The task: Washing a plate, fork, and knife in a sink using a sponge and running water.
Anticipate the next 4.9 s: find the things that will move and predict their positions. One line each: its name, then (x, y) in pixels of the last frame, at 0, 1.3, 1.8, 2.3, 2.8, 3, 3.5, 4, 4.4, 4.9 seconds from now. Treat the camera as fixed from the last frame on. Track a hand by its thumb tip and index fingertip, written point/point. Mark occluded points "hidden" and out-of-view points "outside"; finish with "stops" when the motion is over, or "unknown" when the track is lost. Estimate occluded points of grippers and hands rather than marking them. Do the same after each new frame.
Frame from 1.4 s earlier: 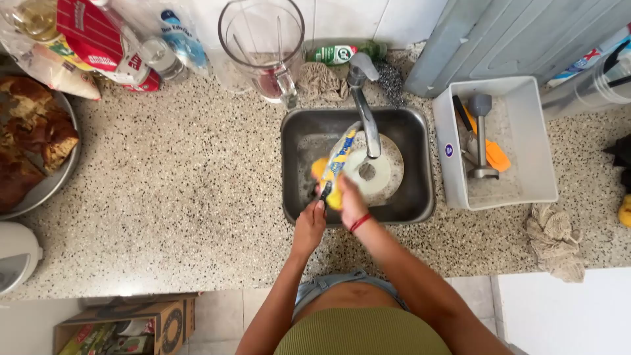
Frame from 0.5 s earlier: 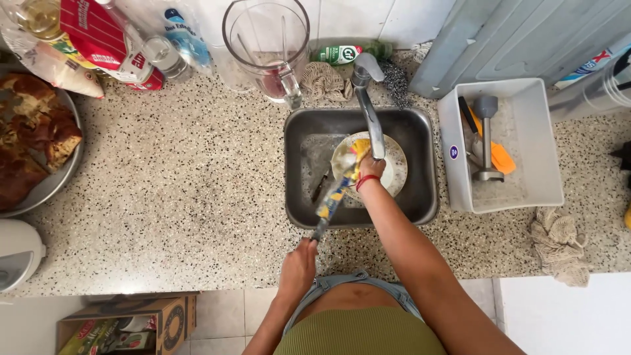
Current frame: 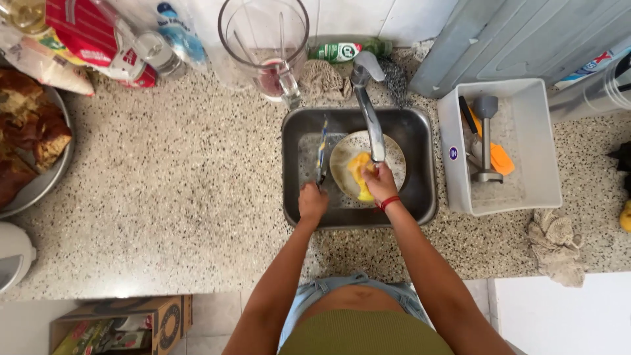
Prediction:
knife with blue and yellow patterned blade: (321, 161) (324, 169) (321, 181) (328, 164) (339, 166) (337, 176) (342, 162) (350, 146) (344, 146) (322, 158)
red and yellow sponge: (362, 176) (336, 205) (346, 165) (340, 188) (350, 179) (355, 165) (428, 212) (463, 241) stops
metal fork with dark handle: hidden hidden (337, 197) (352, 176) (345, 191) (343, 197) (354, 187) (365, 174) (360, 170) (355, 180)
left hand: (324, 192)/(318, 191) (334, 208)/(332, 205) (331, 224)/(325, 225) (338, 187)/(339, 200) (350, 205)/(334, 200) (343, 217)/(332, 215) (348, 196)/(345, 199) (362, 179)/(359, 179) (355, 183)/(353, 184) (335, 190)/(335, 189)
right hand: (366, 171)/(370, 165) (330, 198)/(334, 196) (344, 161)/(348, 158) (355, 175)/(346, 175) (347, 158)/(349, 173) (356, 155)/(359, 162) (421, 216)/(427, 206) (356, 165)/(353, 174) (358, 145)/(353, 152) (352, 178)/(355, 160)

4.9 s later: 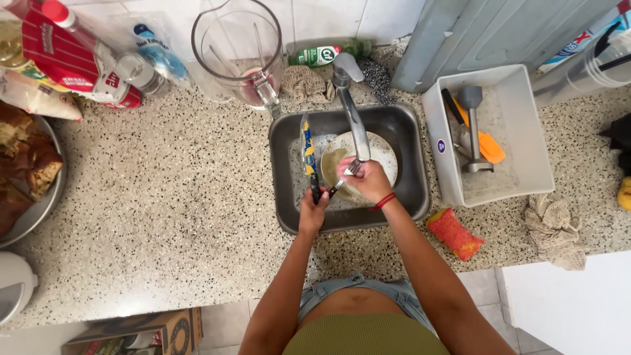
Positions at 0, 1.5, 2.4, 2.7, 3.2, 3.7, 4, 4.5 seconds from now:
knife with blue and yellow patterned blade: (311, 161) (328, 135) (324, 143) (324, 148) (309, 159) (308, 161) (312, 166) (324, 171)
metal fork with dark handle: (342, 180) (361, 151) (372, 148) (372, 153) (347, 170) (345, 172) (346, 174) (370, 170)
left hand: (325, 191)/(326, 190) (352, 161)/(348, 162) (341, 170)/(342, 174) (338, 175)/(341, 180) (324, 188)/(325, 192) (321, 191)/(322, 195) (322, 197)/(322, 200) (326, 195)/(322, 201)
right hand: (340, 179)/(342, 161) (344, 157)/(346, 155) (341, 172)/(348, 156) (340, 173)/(352, 167) (348, 164)/(348, 159) (343, 169)/(343, 164) (345, 162)/(343, 166) (395, 147)/(384, 155)

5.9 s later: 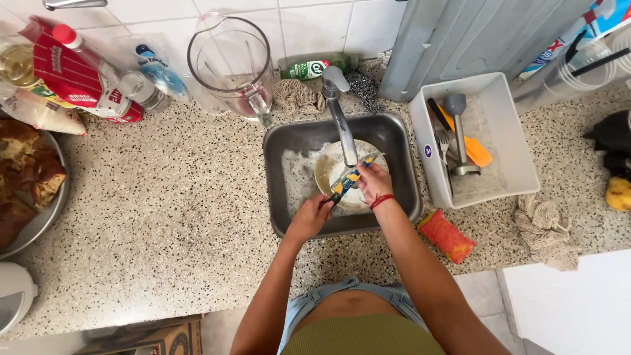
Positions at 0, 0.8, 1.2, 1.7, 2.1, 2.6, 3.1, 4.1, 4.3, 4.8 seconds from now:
knife with blue and yellow patterned blade: (347, 181) (340, 181) (340, 181) (334, 185) (331, 186) (334, 187) (334, 187) (361, 146) (366, 138) (333, 177)
left hand: (331, 206)/(332, 209) (322, 206)/(324, 211) (320, 207)/(323, 212) (317, 208)/(319, 211) (315, 210)/(317, 212) (317, 211)/(318, 213) (317, 212)/(319, 215) (360, 161)/(362, 174) (347, 168)/(346, 176) (319, 196)/(320, 199)
right hand: (358, 163)/(363, 165) (348, 166)/(354, 163) (350, 164)/(357, 165) (345, 168)/(351, 162) (347, 169)/(350, 161) (350, 166)/(358, 163) (351, 162)/(355, 163) (383, 144)/(377, 141) (346, 169)/(352, 163) (347, 168)/(352, 161)

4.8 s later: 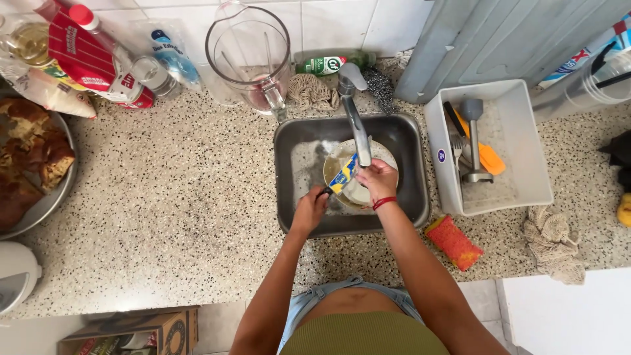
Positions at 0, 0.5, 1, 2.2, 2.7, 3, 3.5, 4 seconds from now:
knife with blue and yellow patterned blade: (342, 177) (344, 175) (348, 175) (352, 176) (339, 189) (341, 192) (341, 188) (363, 173)
left hand: (327, 195)/(327, 198) (326, 192)/(329, 194) (331, 191)/(335, 193) (334, 193)/(339, 196) (321, 203)/(323, 204) (322, 204)/(320, 202) (322, 201)/(324, 201) (344, 182)/(346, 180)
right hand: (357, 168)/(362, 161) (342, 181)/(351, 174) (350, 177)/(366, 166) (368, 168)/(374, 159) (351, 171)/(361, 167) (353, 172)/(361, 173) (361, 167)/(358, 166) (396, 148)/(392, 147)

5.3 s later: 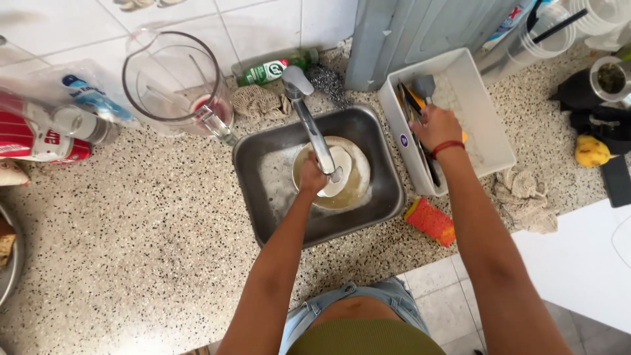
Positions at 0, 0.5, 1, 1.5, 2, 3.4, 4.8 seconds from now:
red and yellow sponge: (431, 221) (422, 215) (337, 214) (315, 204) (335, 214) (372, 205) (335, 230)
round white lid with center hole: (334, 174) (336, 180) (298, 206) (295, 208) (309, 222) (328, 201) (354, 220)
left hand: (331, 169)/(320, 158) (329, 179)/(326, 164) (284, 208)/(291, 195) (281, 216)/(289, 200) (289, 225)/(301, 214) (282, 199)/(309, 181) (329, 208)/(347, 203)
right hand: (413, 125)/(423, 117) (426, 230)/(430, 209) (340, 219)/(340, 198) (317, 207)/(311, 195) (337, 210)/(330, 201) (372, 199)/(375, 182) (337, 217)/(333, 222)

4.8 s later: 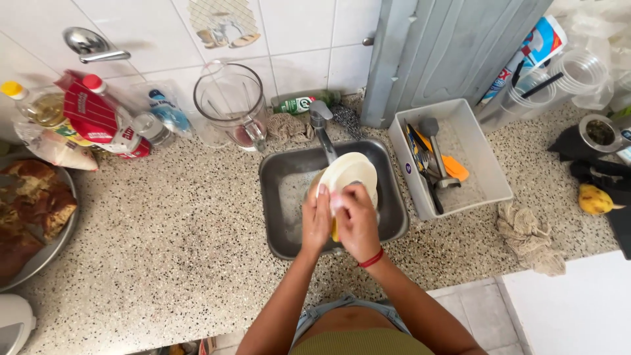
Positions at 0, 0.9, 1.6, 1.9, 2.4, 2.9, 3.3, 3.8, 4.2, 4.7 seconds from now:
red and yellow sponge: (337, 215) (362, 195) (342, 201) (322, 230) (319, 218) (343, 207) (365, 171) (354, 203) (337, 240) (370, 206)
round white lid with center hole: (349, 183) (324, 196) (320, 187) (326, 182) (327, 176) (322, 188) (340, 211) (336, 186) (351, 190) (331, 191)
left hand: (331, 179)/(347, 184) (304, 186)/(309, 178) (307, 172)/(308, 169) (317, 184)/(314, 168) (307, 193)/(305, 168) (303, 189)/(291, 170) (332, 191)/(329, 177) (324, 181)/(316, 167) (325, 193)/(331, 178) (315, 196)/(305, 184)
right hand: (340, 204)/(336, 208) (344, 215)/(338, 213) (340, 204)/(335, 202) (321, 219)/(314, 206) (323, 216)/(315, 201) (337, 212)/(334, 211) (341, 194)/(345, 197) (349, 206)/(344, 205) (339, 224)/(331, 211) (373, 202)/(372, 185)

